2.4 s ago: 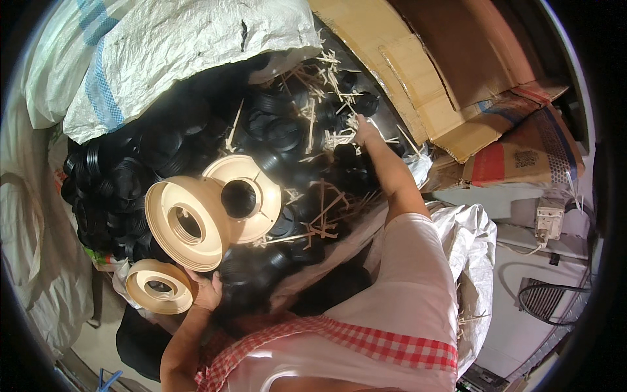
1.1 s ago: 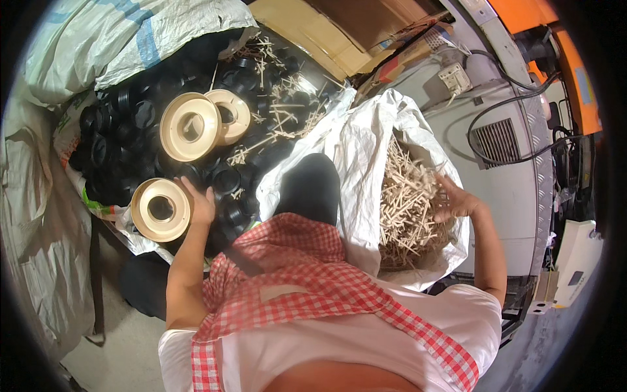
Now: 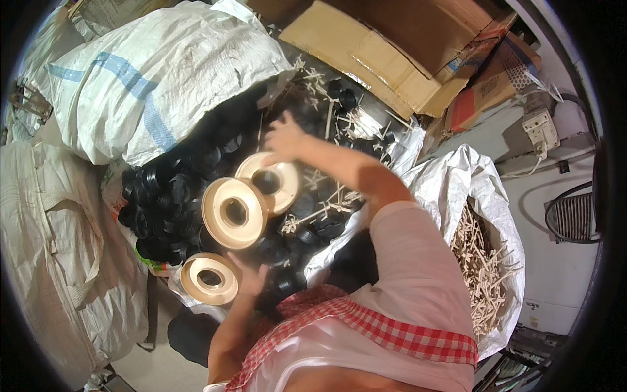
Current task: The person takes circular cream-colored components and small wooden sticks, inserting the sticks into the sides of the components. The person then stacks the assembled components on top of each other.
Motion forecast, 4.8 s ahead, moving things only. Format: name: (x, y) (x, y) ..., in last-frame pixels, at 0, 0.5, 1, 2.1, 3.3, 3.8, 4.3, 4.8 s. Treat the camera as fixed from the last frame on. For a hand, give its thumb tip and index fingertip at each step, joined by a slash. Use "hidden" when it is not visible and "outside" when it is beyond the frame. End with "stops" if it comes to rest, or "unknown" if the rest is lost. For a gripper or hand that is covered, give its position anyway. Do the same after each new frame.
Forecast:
cream plastic ring: (268, 182) (308, 93) (306, 89) (302, 79) (366, 73) stops
cream plastic ring: (210, 278) (210, 278) (210, 278) (213, 278) (234, 269) (237, 266) (215, 267) (177, 272)
left hand: (273, 264)/(231, 248) (267, 260)/(229, 248) (264, 261)/(228, 250) (267, 265)/(229, 252) (268, 265)/(245, 253) (269, 262)/(248, 247) (254, 268)/(243, 259) (205, 262)/(196, 251)
right hand: (267, 165)/(272, 148) (329, 152)/(326, 142) (341, 178)/(331, 163) (295, 110)/(301, 90) (373, 136)/(378, 125) (377, 137)/(381, 136) (335, 206)/(330, 182) (311, 170)/(302, 144)

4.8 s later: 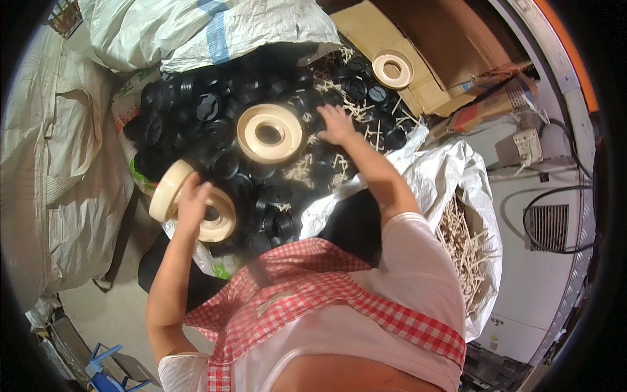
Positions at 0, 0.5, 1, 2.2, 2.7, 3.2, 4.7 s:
bunch of pale sticks: hidden (283, 93) (283, 93) (283, 93) (283, 93) (283, 93) (275, 79)
black plastic lid: hidden hidden hidden (299, 93) (342, 100) (415, 107) (415, 107)
left hand: (207, 185)/(197, 175) (246, 208)/(237, 184) (253, 218)/(246, 192) (259, 224)/(254, 200) (257, 224)/(253, 200) (256, 225)/(252, 202) (257, 232)/(253, 210)
right hand: (325, 133)/(323, 109) (359, 114)/(365, 95) (375, 105)/(378, 100) (293, 105)/(315, 78) (326, 106)/(349, 90) (366, 121)/(387, 105) (315, 112)/(331, 87)

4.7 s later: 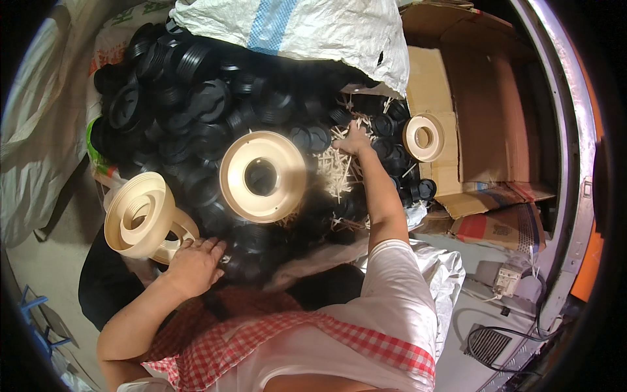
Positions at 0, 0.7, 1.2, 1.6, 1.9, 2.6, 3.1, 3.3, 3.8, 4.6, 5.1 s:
bunch of pale sticks: (345, 142) (355, 133) (364, 158) (385, 232) (481, 333) hidden hidden hidden hidden hidden hidden
white woven sack of sticks: (437, 284) (437, 284) (437, 284) (437, 284) (437, 284) (388, 336) (377, 338) (380, 355) (382, 341) (423, 314) (423, 314)
left hand: (220, 273)/(221, 243) (221, 271)/(222, 242) (224, 268)/(228, 240) (228, 260)/(233, 232) (228, 262)/(229, 240) (223, 267)/(236, 243) (349, 365)/(357, 371) (347, 359)/(348, 362) (343, 356)/(351, 358) (335, 378)/(367, 380) (252, 308)/(268, 293)
right hand: (328, 143)/(356, 120) (330, 138)/(354, 122) (361, 146)/(369, 131) (393, 135)/(416, 114) (475, 222)/(489, 203) (442, 334)/(455, 322) (446, 350)/(447, 351) (446, 357)/(455, 352) (402, 338)/(426, 323) (392, 253)/(403, 228) (346, 187)/(377, 166)

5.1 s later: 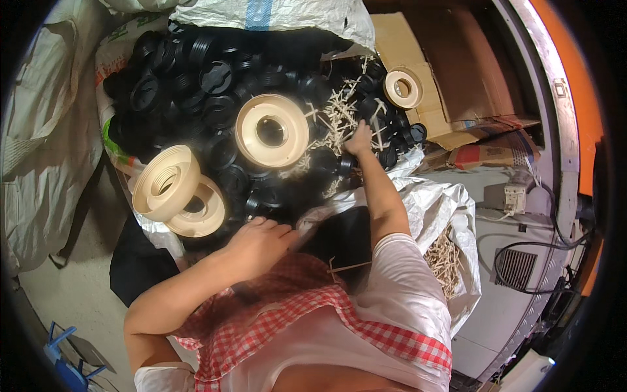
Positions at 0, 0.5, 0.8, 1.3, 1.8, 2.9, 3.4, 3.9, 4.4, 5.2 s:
cream plastic ring: hidden hidden hidden hidden hidden (376, 87) (340, 82) stops
bunch of pale sticks: (340, 118) (337, 111) (337, 108) (337, 109) (343, 115) (485, 221) (448, 291) hidden hidden hidden
black plastic lid: hidden hidden hidden hidden hidden (494, 220) (440, 288) hidden hidden hidden
left hand: (280, 254)/(293, 234) (267, 248)/(280, 232) (268, 247)/(280, 231) (270, 245)/(280, 231) (266, 232)/(273, 222) (347, 217)/(396, 203) (425, 286)/(438, 281) (203, 138)/(179, 75) (131, 234)/(122, 222) (146, 217)/(137, 218)
right hand: (342, 142)/(364, 118) (312, 141)/(326, 106) (312, 145)/(326, 105) (312, 145)/(324, 106) (336, 141)/(344, 105) (466, 232)/(475, 216) (430, 313)/(452, 274) (412, 225)/(416, 197) (304, 158)/(309, 130) (306, 162)/(304, 146)

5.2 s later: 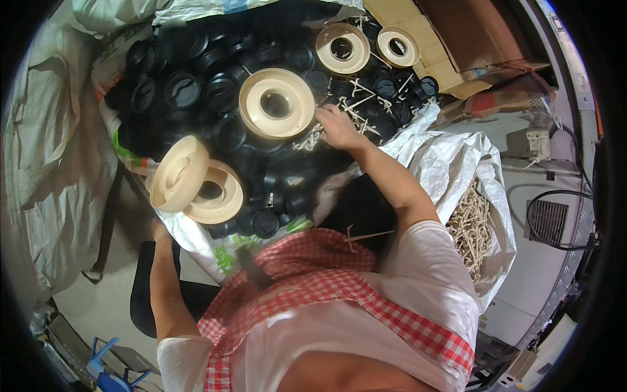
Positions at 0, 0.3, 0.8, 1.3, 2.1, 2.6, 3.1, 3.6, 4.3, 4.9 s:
cream plastic ring: (179, 173) (179, 173) (179, 173) (184, 161) (187, 160) (189, 151) (183, 148) (183, 141) (179, 135) (182, 141)
cream plastic ring: (277, 104) (277, 104) (277, 104) (277, 104) (277, 103) (283, 101) (276, 100) (282, 91) (301, 92) (301, 92)
bunch of pale sticks: (328, 125) (328, 125) (319, 101) (321, 104) (328, 124) (335, 125) (330, 126) (330, 127) (351, 66) (532, 228)
left hand: (172, 214)/(163, 217) (166, 233)/(159, 229) (180, 248)/(168, 232) (172, 202)/(162, 208) (180, 189)/(172, 194) (183, 178)/(171, 186) (174, 169)/(162, 176) (175, 159)/(163, 164) (184, 154)/(170, 155) (192, 166)/(180, 152)
right hand: (321, 131)/(316, 116) (348, 120)/(356, 107) (310, 110)/(313, 83) (316, 113)/(311, 84) (304, 142)/(304, 108) (302, 139)/(306, 108) (303, 138)/(301, 117) (316, 132)/(322, 120) (373, 68)/(381, 36) (516, 229)/(537, 204)

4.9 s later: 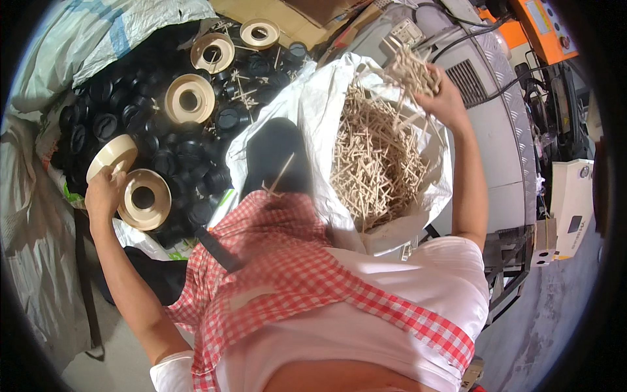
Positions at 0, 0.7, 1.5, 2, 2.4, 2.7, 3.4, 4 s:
bunch of pale sticks: hidden hidden (228, 129) (230, 130) (230, 129) (235, 126) (234, 102) (316, 46)
left hand: (122, 172)/(112, 169) (136, 173)/(128, 171) (140, 173)/(130, 164) (141, 176)/(132, 169) (142, 177)/(133, 168) (141, 176)/(132, 165) (144, 172)/(135, 170) (154, 175)/(146, 164)
right hand: (411, 94)/(422, 67) (238, 127)/(231, 125) (236, 133)/(230, 131) (241, 127)/(224, 126) (251, 138)/(224, 128) (250, 133)/(235, 129) (237, 105)/(237, 102) (322, 45)/(321, 46)

